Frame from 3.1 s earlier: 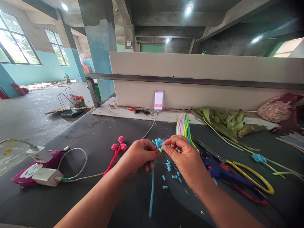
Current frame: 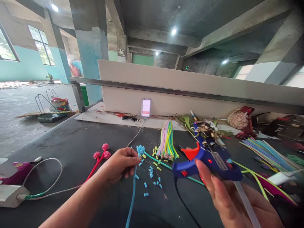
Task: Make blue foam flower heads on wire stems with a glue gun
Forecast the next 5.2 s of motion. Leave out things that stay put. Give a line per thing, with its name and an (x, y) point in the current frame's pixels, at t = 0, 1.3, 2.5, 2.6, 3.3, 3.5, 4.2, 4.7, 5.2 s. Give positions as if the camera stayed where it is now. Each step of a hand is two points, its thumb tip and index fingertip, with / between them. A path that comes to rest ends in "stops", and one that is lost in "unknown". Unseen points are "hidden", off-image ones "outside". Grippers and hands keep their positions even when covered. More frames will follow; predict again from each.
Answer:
blue flower on a blue stem: (135, 171) (132, 158) (134, 157) (134, 158) (134, 160) (134, 163) (118, 148) (100, 143) (111, 150)
dark blue glue gun: hidden (161, 155) (161, 156) (160, 156) (165, 152) (166, 155) (164, 167) (164, 161) (193, 177)
left hand: (144, 158)/(137, 160) (137, 145)/(129, 148) (138, 147)/(131, 150) (138, 148)/(131, 150) (138, 147)/(132, 150) (140, 150)/(133, 152) (119, 136)/(114, 139) (102, 132)/(96, 134) (116, 139)/(110, 141)

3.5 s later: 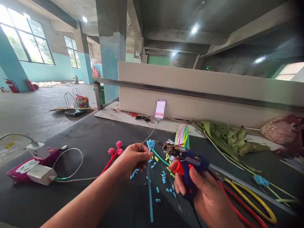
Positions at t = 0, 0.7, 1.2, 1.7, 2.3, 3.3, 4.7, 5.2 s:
blue flower on a blue stem: (148, 166) (133, 148) (116, 140) (126, 149) (127, 152) (152, 169) (155, 163) (154, 172)
dark blue glue gun: (188, 163) (183, 176) (183, 169) (215, 194) stops
left hand: (155, 153)/(147, 154) (134, 136)/(129, 138) (119, 130)/(113, 132) (131, 139)/(125, 140) (134, 142)/(129, 143) (160, 163)/(151, 163) (152, 166)/(151, 168) (160, 165)/(154, 164)
right hand: (191, 165)/(177, 166) (178, 194)/(175, 185) (181, 180)/(178, 171) (221, 207)/(205, 189) (162, 177)/(159, 181) (162, 159)/(162, 165) (163, 162)/(163, 165) (167, 158)/(167, 162)

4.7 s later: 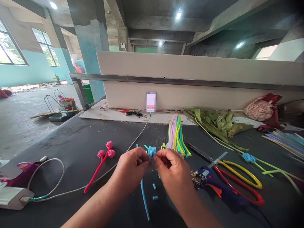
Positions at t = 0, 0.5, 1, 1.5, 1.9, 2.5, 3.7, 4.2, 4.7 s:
blue flower on a blue stem: (149, 160) (147, 170) (149, 168) (147, 168) (149, 169) (153, 168) (155, 158) (153, 157) (155, 154)
left hand: (146, 163)/(144, 166) (154, 161)/(147, 161) (154, 163)/(150, 162) (149, 153)/(146, 156) (148, 157)/(148, 158) (155, 155)/(155, 164) (149, 161)/(150, 167) (147, 161)/(150, 164) (154, 161)/(152, 161)
right hand: (156, 157)/(157, 161) (160, 153)/(161, 157) (156, 156)/(154, 150) (153, 155)/(150, 151) (154, 155)/(150, 151) (160, 151)/(158, 148) (158, 157)/(156, 154) (164, 150)/(158, 148) (164, 151)/(164, 147)

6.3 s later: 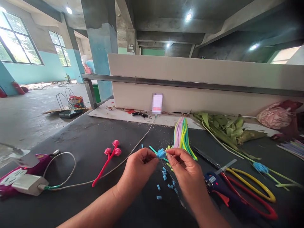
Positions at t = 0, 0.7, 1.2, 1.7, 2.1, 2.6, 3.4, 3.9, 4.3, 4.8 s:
blue flower on a blue stem: (160, 155) (159, 155) (160, 155) (160, 156) (160, 158) (160, 159) (162, 157) (161, 160) (161, 161) (153, 175)
left hand: (158, 159)/(157, 161) (157, 161)/(155, 163) (156, 161)/(156, 163) (160, 160)/(157, 156) (156, 162)/(158, 159) (156, 164)/(159, 160) (160, 159)/(159, 162) (161, 160)/(158, 159) (160, 163)/(160, 163) (162, 162)/(159, 172)
right hand: (169, 155)/(167, 154) (168, 157)/(167, 157) (168, 156)/(166, 148) (166, 158)/(165, 152) (168, 157)/(167, 155) (167, 158)/(167, 160) (165, 162)/(163, 149) (163, 161)/(161, 158) (163, 160)/(164, 160) (164, 163)/(163, 163)

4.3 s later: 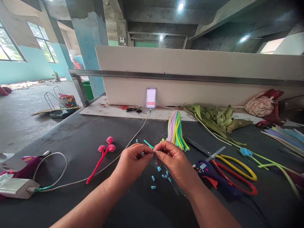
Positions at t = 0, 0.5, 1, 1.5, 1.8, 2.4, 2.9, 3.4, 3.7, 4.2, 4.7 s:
blue flower on a blue stem: (154, 153) (146, 167) (147, 166) (140, 161) (138, 158) (132, 153) (114, 140) (90, 133) (95, 134) (136, 154) (141, 155)
small blue foam piece: hidden hidden hidden hidden hidden hidden hidden hidden (135, 160) (146, 140) (148, 140)
left hand: (153, 155)/(154, 155) (155, 154)/(153, 163) (154, 157)/(154, 164) (147, 152)/(147, 158) (144, 146)/(144, 150) (136, 137)/(133, 144) (117, 126)/(117, 130) (91, 119)/(91, 121) (96, 120)/(96, 124) (140, 138)/(137, 146) (144, 141)/(141, 146)
right hand: (156, 152)/(156, 152) (157, 155)/(156, 155) (163, 144)/(158, 145) (174, 141)/(174, 135) (174, 142)/(173, 136) (166, 144)/(165, 141) (143, 155)/(140, 155) (135, 163)/(132, 166) (138, 152)/(135, 152) (147, 141)/(147, 144) (148, 141)/(149, 141)

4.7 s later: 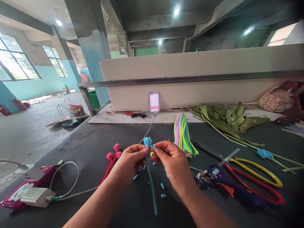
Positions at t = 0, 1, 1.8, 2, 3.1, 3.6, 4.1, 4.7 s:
blue flower on a blue stem: (147, 162) (139, 157) (147, 168) (145, 168) (149, 171) (156, 169) (153, 161) (152, 160)
dark blue glue gun: (220, 177) (220, 177) (220, 176) (220, 178) (238, 157) (204, 153) (195, 161) (191, 163)
left hand: (150, 148)/(147, 152) (142, 144)/(140, 148) (150, 151)/(150, 157) (150, 151)/(149, 158) (156, 158)/(151, 160) (158, 155)/(157, 163) (155, 152)/(150, 154) (151, 147)/(150, 153)
right hand: (154, 147)/(155, 147) (160, 166)/(150, 161) (222, 181)/(227, 176) (225, 190)/(226, 178) (229, 163)/(228, 160) (189, 160)/(189, 163) (181, 169)/(184, 182) (178, 170)/(174, 166)

